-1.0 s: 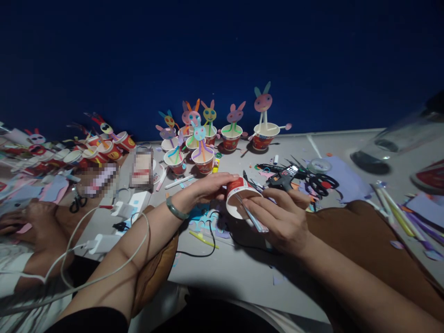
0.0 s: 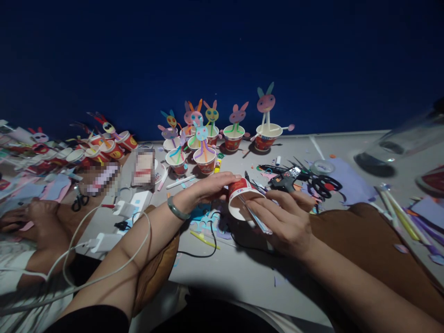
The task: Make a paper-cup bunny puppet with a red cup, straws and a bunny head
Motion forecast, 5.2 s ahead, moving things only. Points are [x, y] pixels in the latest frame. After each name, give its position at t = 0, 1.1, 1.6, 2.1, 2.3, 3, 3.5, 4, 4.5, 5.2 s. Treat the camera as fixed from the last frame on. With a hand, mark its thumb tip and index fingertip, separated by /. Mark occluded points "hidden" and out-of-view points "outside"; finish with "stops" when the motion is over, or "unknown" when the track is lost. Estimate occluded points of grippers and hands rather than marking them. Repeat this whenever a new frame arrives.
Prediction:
red paper cup: [243, 197] [242, 198] [243, 198] [244, 198] [245, 198] [249, 196] [249, 195] [247, 195] [254, 195] [253, 199]
bunch of pastel straws: [257, 219] [251, 215] [252, 216] [252, 216] [253, 214] [257, 218] [257, 219] [255, 222] [269, 213] [271, 200]
left hand: [243, 177]/[238, 183] [246, 176]/[237, 188] [247, 177]/[238, 189] [245, 177]/[238, 190] [247, 176]/[240, 189] [249, 177]/[243, 188] [249, 177]/[240, 186] [249, 178]/[238, 185] [249, 178]/[242, 180] [255, 215]/[267, 186]
right hand: [250, 212]/[241, 203] [250, 205]/[242, 203] [250, 204]/[243, 204] [251, 202]/[245, 203] [250, 200]/[246, 201] [249, 200]/[252, 207] [246, 200]/[250, 205] [246, 201]/[249, 206] [253, 196]/[258, 204] [255, 196]/[254, 198]

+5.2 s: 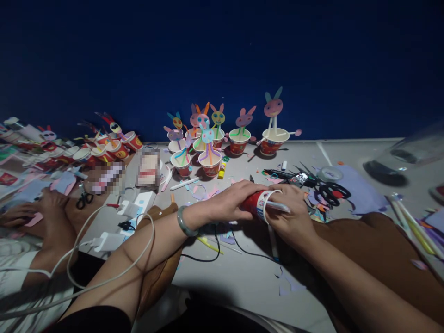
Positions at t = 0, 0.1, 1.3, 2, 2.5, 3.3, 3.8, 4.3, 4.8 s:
red paper cup: [259, 204] [257, 203] [257, 201] [256, 200] [256, 201] [252, 212] [252, 209] [253, 207] [251, 213]
bunch of pastel straws: [277, 206] [276, 205] [285, 213] [290, 218] [292, 219] [279, 208] [269, 206] [261, 199] [255, 197]
left hand: [261, 221]/[274, 192] [258, 218]/[271, 192] [260, 219]/[261, 193] [257, 219]/[257, 194] [258, 222]/[259, 195] [260, 194]/[266, 204] [252, 194]/[261, 200] unknown
right hand: [262, 201]/[260, 203] [263, 201]/[259, 200] [261, 203]/[262, 204] [261, 203]/[269, 209] [262, 202]/[271, 209] [256, 198]/[262, 203] [253, 205]/[254, 198] [257, 199]/[256, 198] [257, 202]/[254, 200]

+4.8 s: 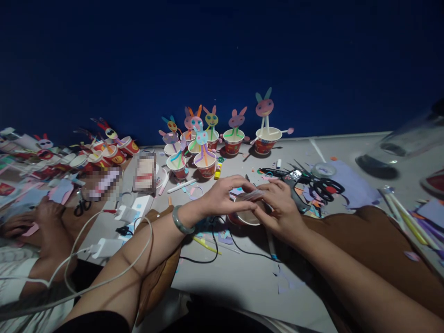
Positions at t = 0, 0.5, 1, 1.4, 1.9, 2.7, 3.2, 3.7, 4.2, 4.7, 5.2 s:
red paper cup: [246, 212] [247, 216] [246, 215] [251, 207] [252, 201] [248, 199] [248, 203] stops
bunch of pastel straws: [250, 196] [243, 198] [237, 198] [235, 195] [239, 190] [236, 187] [238, 190] [239, 186] [236, 184] [235, 182] [235, 187]
left hand: [256, 203]/[256, 193] [251, 205]/[247, 197] [243, 205]/[241, 204] [246, 203]/[239, 198] [250, 197]/[243, 187] [247, 191]/[243, 183] [250, 196]/[245, 190] [254, 196]/[247, 189] [254, 196]/[246, 188] [251, 193]/[244, 185] [251, 198]/[244, 190]
right hand: [252, 201]/[249, 199] [249, 202]/[254, 205] [247, 204]/[250, 202] [248, 221]/[247, 187] [246, 210]/[252, 186] [249, 207]/[246, 190] [251, 201]/[246, 193] [256, 196]/[254, 197] [252, 199]/[250, 199] [250, 201]/[255, 195] [250, 199]/[253, 200]

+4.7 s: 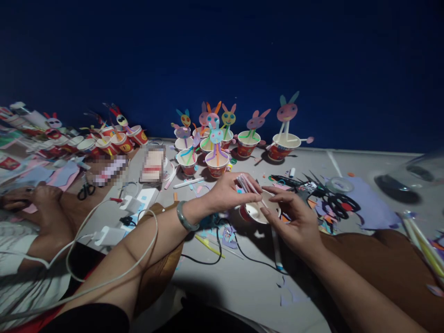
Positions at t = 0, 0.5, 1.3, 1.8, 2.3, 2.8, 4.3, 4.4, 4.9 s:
red paper cup: [257, 210] [257, 211] [264, 203] [289, 193] [279, 198] [268, 197] [249, 204] stops
bunch of pastel straws: [249, 187] [249, 192] [248, 190] [271, 183] [267, 194] [261, 188] [256, 192] [258, 192] [263, 192]
left hand: [267, 200]/[259, 191] [266, 205]/[258, 196] [275, 198]/[261, 191] [301, 189]/[284, 183] [297, 199]/[280, 195] [287, 194]/[275, 189] [252, 191]/[256, 194] [253, 190]/[257, 193] [258, 198]/[280, 180]
right hand: [263, 208]/[269, 202] [263, 207]/[266, 208] [257, 213]/[265, 185] [274, 203]/[292, 184] [270, 208]/[285, 188] [283, 196]/[280, 189] [264, 206]/[264, 207] [264, 206]/[264, 206] [264, 205]/[263, 195]

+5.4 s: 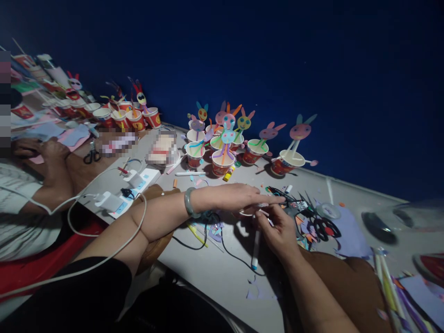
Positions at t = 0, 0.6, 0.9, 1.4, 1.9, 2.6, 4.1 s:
red paper cup: [248, 210] [255, 203] [258, 204] [259, 204] [261, 205] [258, 204] [263, 204]
bunch of pastel straws: [262, 205] [276, 210] [281, 211] [280, 212] [280, 211] [274, 208] [274, 207]
left hand: [251, 211]/[282, 205] [251, 199]/[259, 189] [247, 196]/[251, 197] [248, 196]/[256, 198] [256, 196]/[258, 194] [252, 195]/[251, 194] [255, 193]/[254, 188]
right hand: [254, 210]/[254, 210] [263, 206]/[262, 209] [270, 206]/[266, 208] [269, 207]/[265, 210] [269, 207]/[266, 208] [265, 208]/[266, 211] [266, 207]/[267, 213]

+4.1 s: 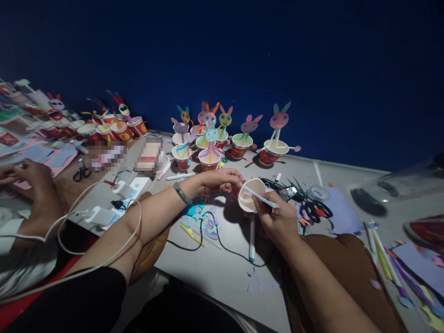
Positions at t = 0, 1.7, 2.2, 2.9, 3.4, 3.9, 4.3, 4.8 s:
red paper cup: [251, 195] [255, 191] [257, 195] [256, 198] [257, 198] [256, 201] [259, 202] [260, 201]
bunch of pastel straws: [261, 197] [264, 191] [265, 193] [269, 198] [270, 199] [275, 199] stops
right hand: [253, 198]/[256, 204] [261, 196]/[266, 187] [273, 191]/[272, 193] [260, 196]/[264, 185] [259, 196]/[263, 194] [259, 195]/[267, 197] [259, 194]/[266, 194] [256, 196]/[261, 197]

